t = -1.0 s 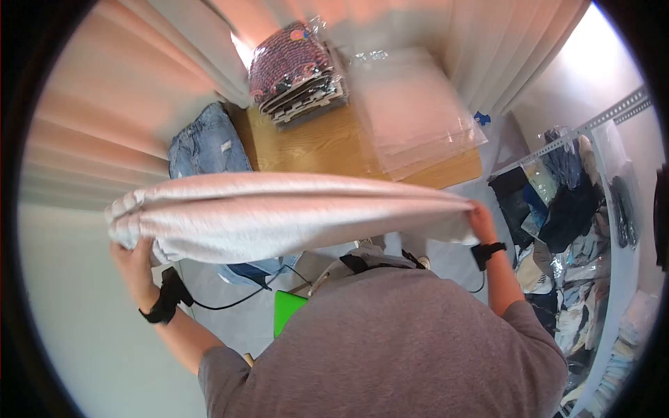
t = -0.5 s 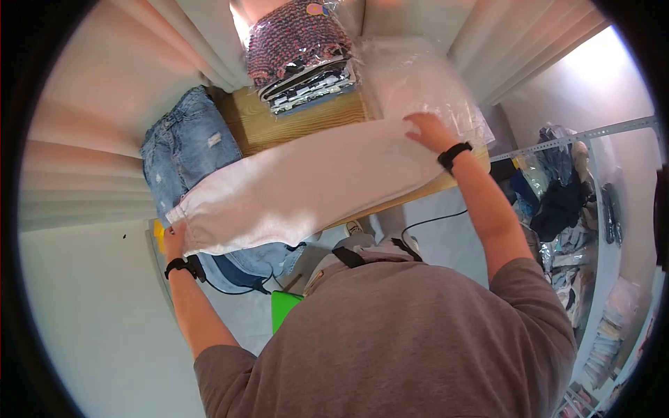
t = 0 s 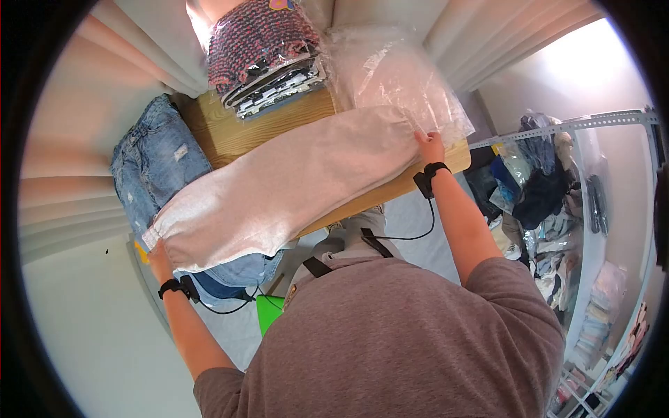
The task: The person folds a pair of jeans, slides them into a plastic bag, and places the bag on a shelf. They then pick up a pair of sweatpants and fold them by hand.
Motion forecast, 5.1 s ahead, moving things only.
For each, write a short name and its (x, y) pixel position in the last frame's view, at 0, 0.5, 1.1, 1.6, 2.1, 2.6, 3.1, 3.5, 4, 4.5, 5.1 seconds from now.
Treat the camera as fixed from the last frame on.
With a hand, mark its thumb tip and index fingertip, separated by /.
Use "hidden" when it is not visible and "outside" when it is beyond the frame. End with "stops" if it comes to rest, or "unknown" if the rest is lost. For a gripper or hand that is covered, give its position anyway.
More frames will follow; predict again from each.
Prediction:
light gray sweatpants: (293, 186) (295, 180) (328, 157) (323, 160) (319, 156) (320, 155) (337, 147) (348, 142) stops
left hand: (160, 239)/(154, 247) (165, 240)/(149, 247) (205, 201)/(190, 206) (317, 227)/(319, 209) (309, 204)/(306, 200) (299, 189)/(295, 192) (322, 205)/(322, 184) (321, 210)/(325, 185) stops
right hand: (415, 134)/(427, 136) (416, 130)/(419, 123) (469, 108)/(474, 98) (347, 212)/(335, 201) (360, 183)/(352, 173) (351, 169)/(358, 166) (396, 167)/(392, 164) (472, 116)/(474, 119) (445, 104)/(456, 113) (446, 106)/(455, 115) (463, 105)/(454, 102)

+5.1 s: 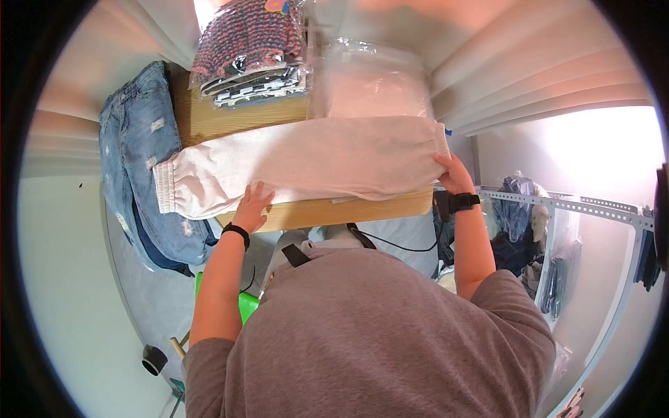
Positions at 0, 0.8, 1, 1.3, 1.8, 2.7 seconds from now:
light gray sweatpants: (305, 160) (264, 167) (262, 167) (264, 167) (267, 164) (300, 163)
left hand: (261, 218)/(274, 194) (261, 218)/(273, 194) (260, 219)/(274, 194) (259, 219)/(273, 195) (260, 219)/(274, 195) (290, 218)/(305, 197)
right hand: (433, 154)/(427, 148) (310, 176)/(311, 155) (306, 183)/(300, 164) (311, 185)/(304, 167) (358, 154)/(371, 155) (391, 185)/(394, 182)

